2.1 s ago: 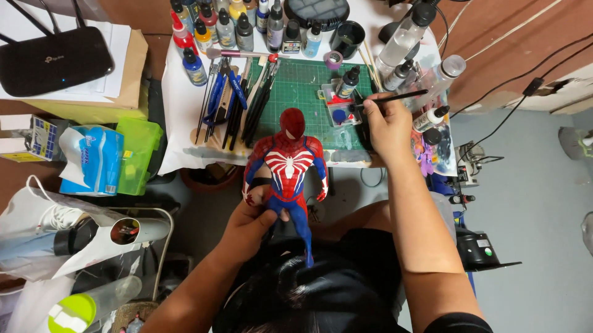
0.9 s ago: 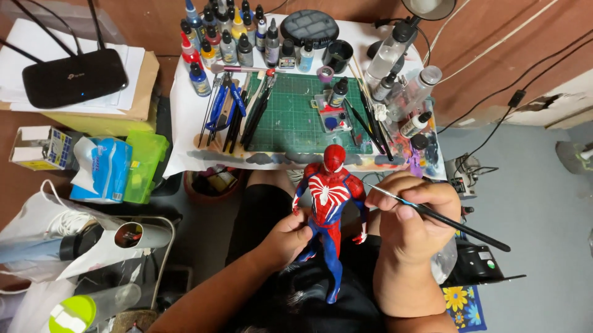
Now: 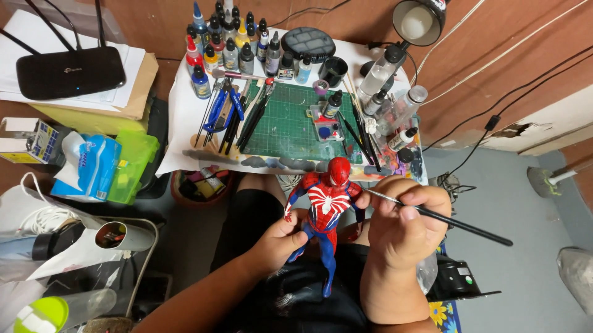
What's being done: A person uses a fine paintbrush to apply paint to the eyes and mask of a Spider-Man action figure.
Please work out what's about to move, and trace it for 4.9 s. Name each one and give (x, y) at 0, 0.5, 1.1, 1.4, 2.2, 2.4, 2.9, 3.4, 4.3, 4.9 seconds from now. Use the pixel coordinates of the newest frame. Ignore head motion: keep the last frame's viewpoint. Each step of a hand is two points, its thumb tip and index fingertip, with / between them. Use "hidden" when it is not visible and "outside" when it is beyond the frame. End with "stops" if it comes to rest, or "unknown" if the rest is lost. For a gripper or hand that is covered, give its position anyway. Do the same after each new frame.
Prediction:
Spider-Man action figure: (324, 219) (313, 224) (315, 221) (314, 221) (311, 220) (311, 219) (312, 216) stops
black fine paintbrush: (436, 216) (425, 238) (418, 253) (416, 256) (411, 256) (405, 261) (398, 262) (397, 259) stops
right hand: (406, 208)/(403, 204) (385, 222)/(386, 217) (376, 227)/(377, 222) (374, 227)/(376, 222) (370, 226)/(371, 221) (362, 227)/(364, 224) (354, 224)/(357, 219) stops

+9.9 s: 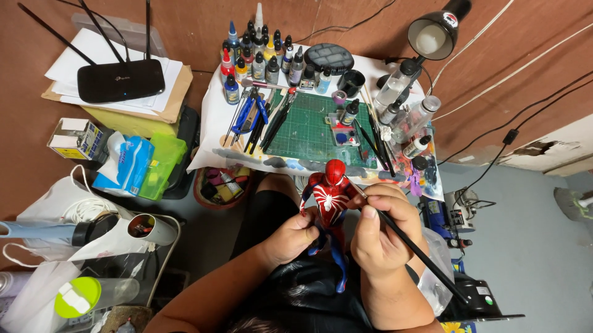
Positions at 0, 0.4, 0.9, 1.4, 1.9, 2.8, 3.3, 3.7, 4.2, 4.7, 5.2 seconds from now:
black fine paintbrush: (406, 238) (404, 237) (407, 239) (405, 238) (426, 224) (434, 223) (446, 226) (439, 232) (435, 237) (431, 238) (430, 237)
left hand: (319, 229)/(333, 215) (318, 230)/(334, 215) (319, 229)/(332, 216) (319, 229)/(331, 217) (321, 223)/(332, 210) (310, 211)/(320, 196) (310, 212)/(316, 191) (311, 212)/(323, 199) (309, 211)/(322, 199) (308, 211)/(321, 200) (308, 212)/(321, 204)
right hand: (370, 206)/(374, 204) (368, 206)/(374, 203) (371, 208)/(376, 205) (369, 205)/(372, 203) (389, 200)/(390, 198) (389, 195)/(390, 194) (415, 211)/(416, 209) (406, 212)/(409, 208) (400, 213)/(403, 210) (396, 212)/(399, 209) (395, 211)/(398, 209)

